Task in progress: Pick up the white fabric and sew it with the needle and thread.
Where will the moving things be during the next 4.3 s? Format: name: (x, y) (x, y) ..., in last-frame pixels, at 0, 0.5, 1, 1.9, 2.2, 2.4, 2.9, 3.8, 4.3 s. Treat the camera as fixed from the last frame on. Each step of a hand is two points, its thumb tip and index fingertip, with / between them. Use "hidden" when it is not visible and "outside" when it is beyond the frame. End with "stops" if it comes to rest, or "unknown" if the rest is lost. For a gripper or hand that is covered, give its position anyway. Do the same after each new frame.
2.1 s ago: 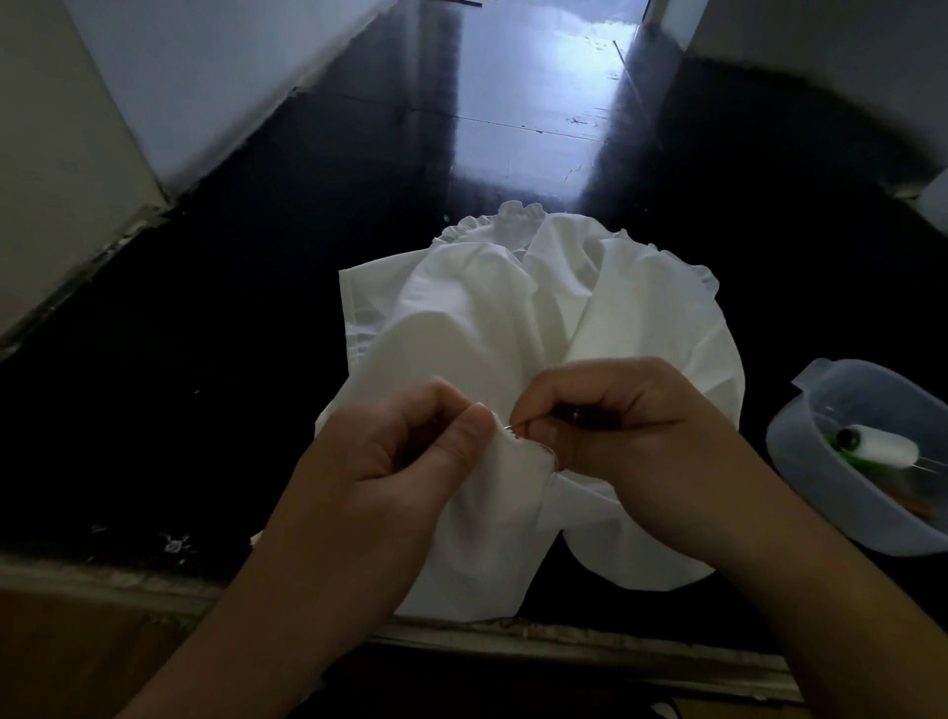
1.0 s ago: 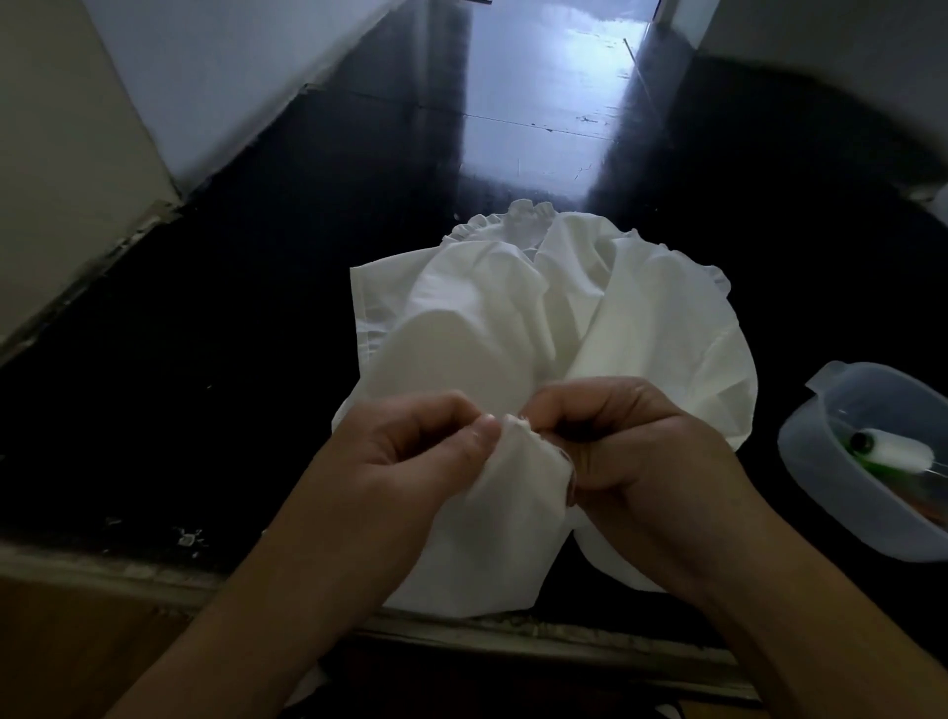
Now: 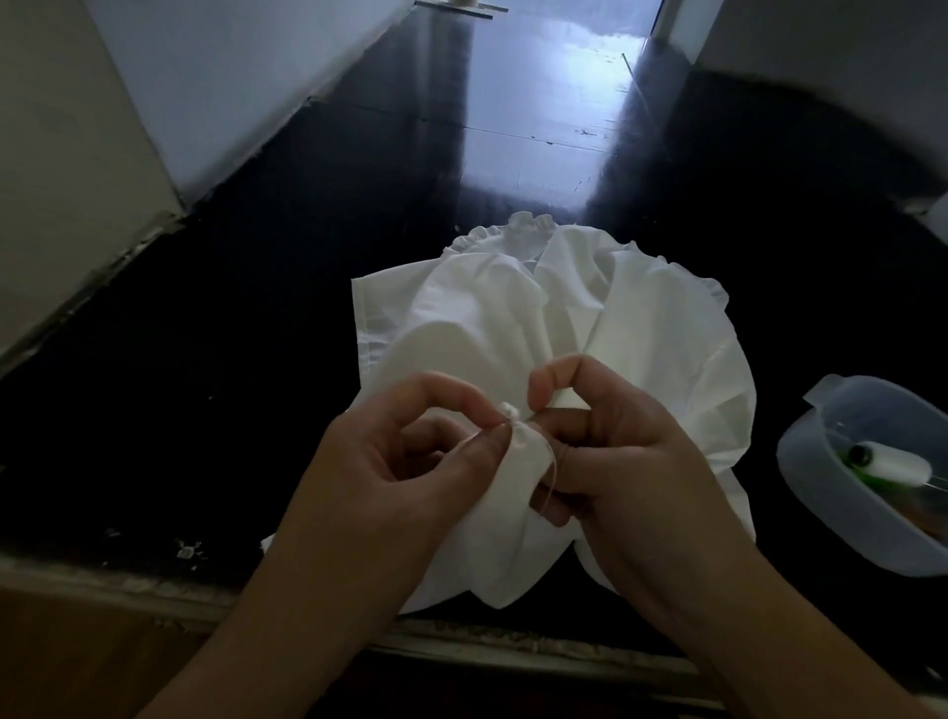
white ruffled fabric: (536, 385) (544, 375) (551, 373) (546, 373) (547, 373) (545, 376) (547, 379) (537, 391) (530, 392)
threaded sewing needle: (508, 421) (513, 405) (507, 391) (479, 380) (487, 382) (470, 374) (475, 384) (516, 429) (535, 457)
left hand: (513, 441)/(505, 429) (492, 426)/(509, 421) (524, 424)/(520, 420) (513, 420)/(506, 410) (508, 428)/(525, 422) (520, 423)/(504, 411) (487, 419)/(501, 432) (518, 458)/(516, 481) (524, 489)/(522, 518)
right hand: (513, 452)/(524, 418) (508, 434)/(511, 455) (514, 428)/(512, 454) (517, 469)/(521, 475) (526, 454)/(535, 471) (518, 472)/(521, 470) (531, 479)/(538, 492) (551, 450)/(554, 461) (550, 423)/(536, 440)

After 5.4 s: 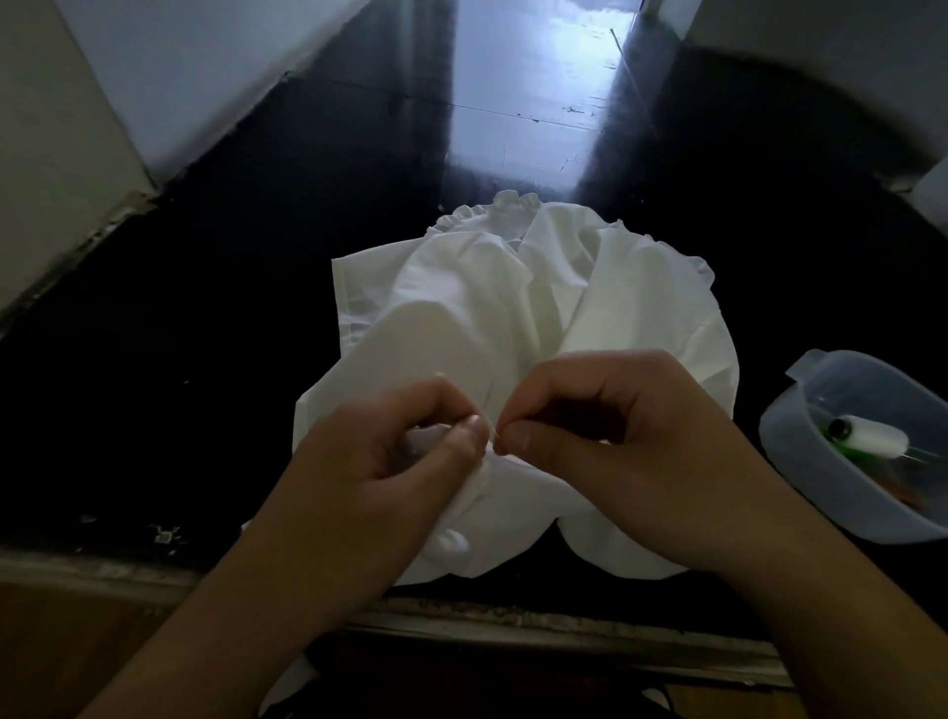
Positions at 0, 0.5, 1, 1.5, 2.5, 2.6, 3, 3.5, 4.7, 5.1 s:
white ruffled fabric: (511, 368) (508, 368) (509, 363) (497, 355) (498, 372) (495, 375) (501, 379) (511, 380) stops
threaded sewing needle: (487, 397) (494, 408) (486, 385) (498, 390) (579, 304) (584, 301) (617, 270) (688, 219) (728, 207) (705, 221)
left hand: (483, 424)/(484, 457) (484, 432)/(490, 461) (487, 407)/(493, 422) (497, 420)/(507, 437) (499, 428)/(503, 445) (497, 433)/(503, 447) (503, 463)/(500, 451) (497, 462)/(488, 452) (498, 462)/(497, 459) (488, 463)/(506, 471)
right hand: (506, 431)/(502, 452) (515, 418)/(507, 433) (497, 434)/(486, 448) (513, 394)/(506, 386) (541, 347)/(538, 364) (548, 343)/(547, 361) (573, 318)/(574, 341) (630, 268)/(632, 292) (660, 273)/(684, 284) (652, 282)/(673, 287)

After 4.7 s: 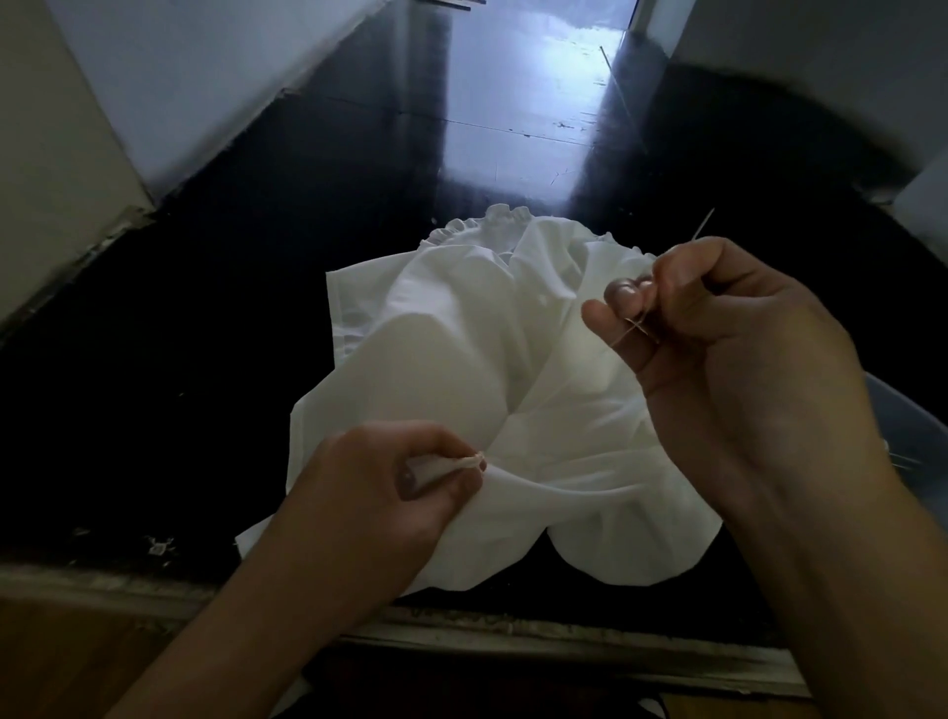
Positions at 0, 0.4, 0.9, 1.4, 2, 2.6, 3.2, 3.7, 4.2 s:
threaded sewing needle: (701, 227) (680, 240) (682, 235) (593, 275) (638, 236) (739, 197) (732, 223) (694, 246) (717, 252)
left hand: (488, 471)/(487, 468) (478, 472)/(495, 480) (479, 469)/(495, 472) (485, 436)/(480, 444) (473, 432)/(463, 432) (455, 422)/(453, 427) (472, 415)/(450, 419) (460, 442)/(468, 414) (447, 439)/(465, 432)
right hand: (640, 288)/(661, 299) (633, 296)/(651, 302) (635, 296)/(653, 308) (590, 317)/(596, 328) (630, 294)/(626, 309) (705, 257)/(707, 268) (718, 276)/(707, 285) (689, 289)/(681, 300) (709, 291)/(695, 303)

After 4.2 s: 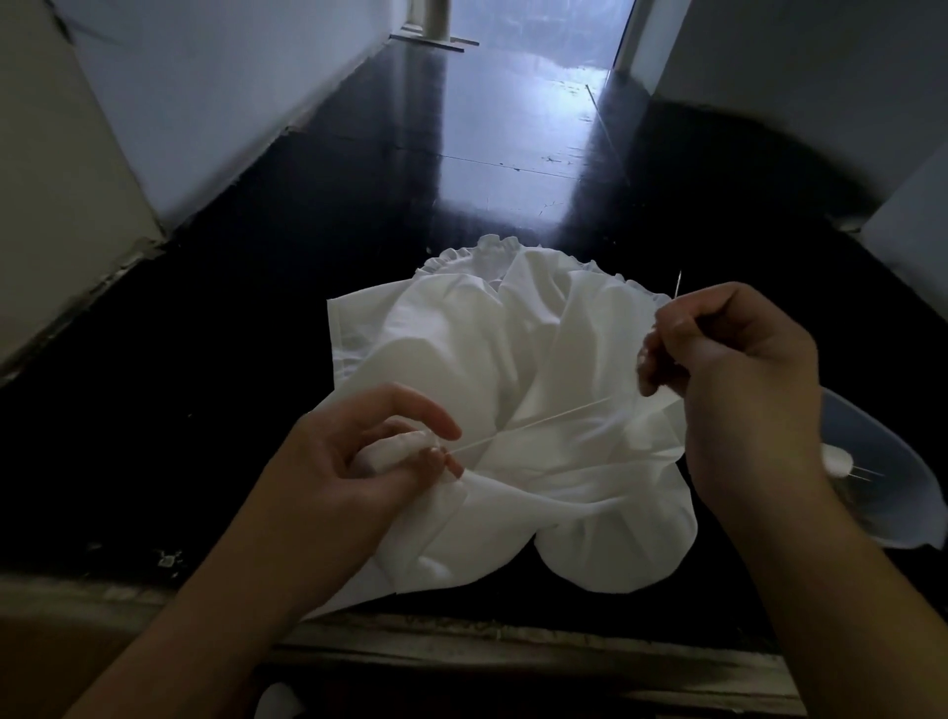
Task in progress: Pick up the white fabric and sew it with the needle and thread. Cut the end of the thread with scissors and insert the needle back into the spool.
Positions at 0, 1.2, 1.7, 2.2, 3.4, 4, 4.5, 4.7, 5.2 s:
white ruffled fabric: (504, 412) (522, 404) (532, 397) (527, 395) (513, 400) (496, 401) (504, 401) stops
threaded sewing needle: (677, 286) (578, 427) stops
green thread snips: hidden hidden (775, 460) (785, 464) (574, 439) (548, 417) (524, 453) (508, 473) (502, 476)
left hand: (438, 454)/(454, 447) (563, 449)/(578, 443) (614, 453)/(613, 434) (594, 448)/(590, 433) (475, 458)/(487, 441) (457, 475)/(476, 450) (456, 464)/(469, 434) (454, 467)/(467, 434) (459, 472)/(470, 438)
right hand: (675, 319)/(662, 329) (765, 435)/(732, 414) (804, 474)/(789, 470) (808, 473)/(793, 458) (491, 479)/(494, 476) (491, 438)/(503, 439) (528, 472)/(505, 502) (511, 488)/(497, 523) (502, 492)/(492, 526)

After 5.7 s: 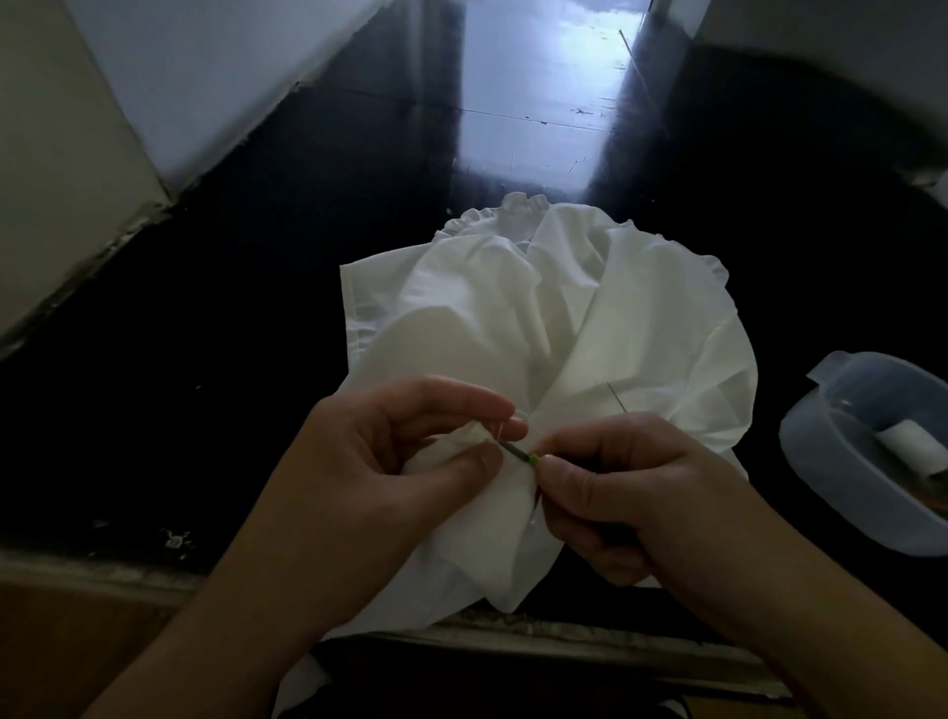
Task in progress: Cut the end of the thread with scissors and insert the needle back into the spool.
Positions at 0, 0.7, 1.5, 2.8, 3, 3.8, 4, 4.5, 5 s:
white ruffled fabric: (536, 378) (530, 381) (519, 364) stops
threaded sewing needle: (616, 397) (634, 403) (657, 410) (826, 384) (821, 393) (781, 388) (760, 373) (583, 382) (592, 367)
green thread snips: (535, 460) (652, 387) (719, 362) (834, 422) (840, 476) (840, 476) (840, 476) hidden hidden
white thread spool: (914, 446) (914, 446) (914, 446) hidden hidden (924, 430) outside (755, 449) (594, 461)
left hand: (491, 459)/(506, 421) (477, 451)/(488, 409) (468, 402)/(489, 387) (885, 453)/(918, 469) (874, 461)/(909, 475) (830, 447)/(863, 456) (828, 440)/(829, 441) (611, 423)/(624, 439) (563, 408)/(574, 424)
right hand: (537, 485)/(539, 522) (601, 421)/(615, 438) (651, 376)/(668, 392) (844, 440)/(867, 428) (899, 432)/(909, 406) (906, 438)/(943, 417) (924, 408)/outside (741, 470)/(747, 428) (602, 479)/(580, 441)

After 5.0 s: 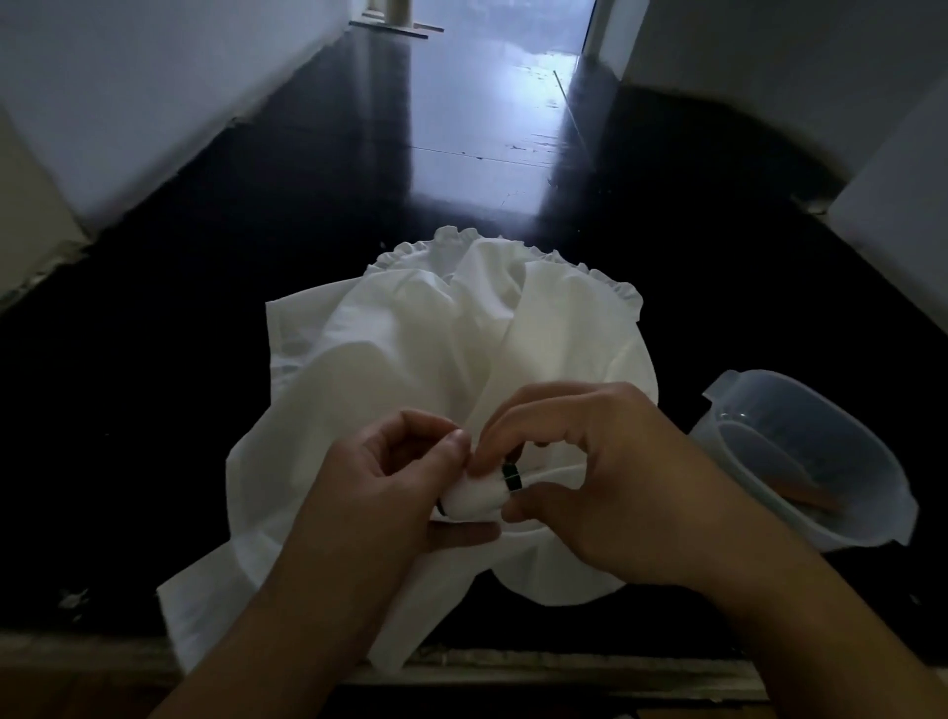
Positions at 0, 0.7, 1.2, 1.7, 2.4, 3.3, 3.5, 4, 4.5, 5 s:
threaded sewing needle: (503, 399) (506, 377) (600, 312) (533, 383) (526, 396) (533, 414) (529, 418) (547, 370) (537, 407) (528, 419)
white thread spool: (477, 491) (499, 511) (467, 466) (459, 435) (480, 426) (491, 441) (490, 441) (497, 439) (503, 455) (501, 465)
left hand: (462, 439)/(473, 454) (498, 454)/(506, 461) (448, 415)/(466, 415) (455, 430)/(482, 421) (473, 423)/(489, 411) (492, 444)/(488, 426) (492, 441)/(492, 428) (491, 438)/(508, 432) (506, 447)/(523, 449) (501, 453)/(519, 456)
right hand: (498, 505)/(470, 471) (493, 412)/(500, 405) (586, 343)/(583, 347) (566, 409)/(544, 386) (566, 363)/(544, 388) (552, 385)/(542, 410) (544, 395)/(538, 419) (545, 390)/(541, 399) (552, 384)/(545, 403) (535, 404)/(533, 417)

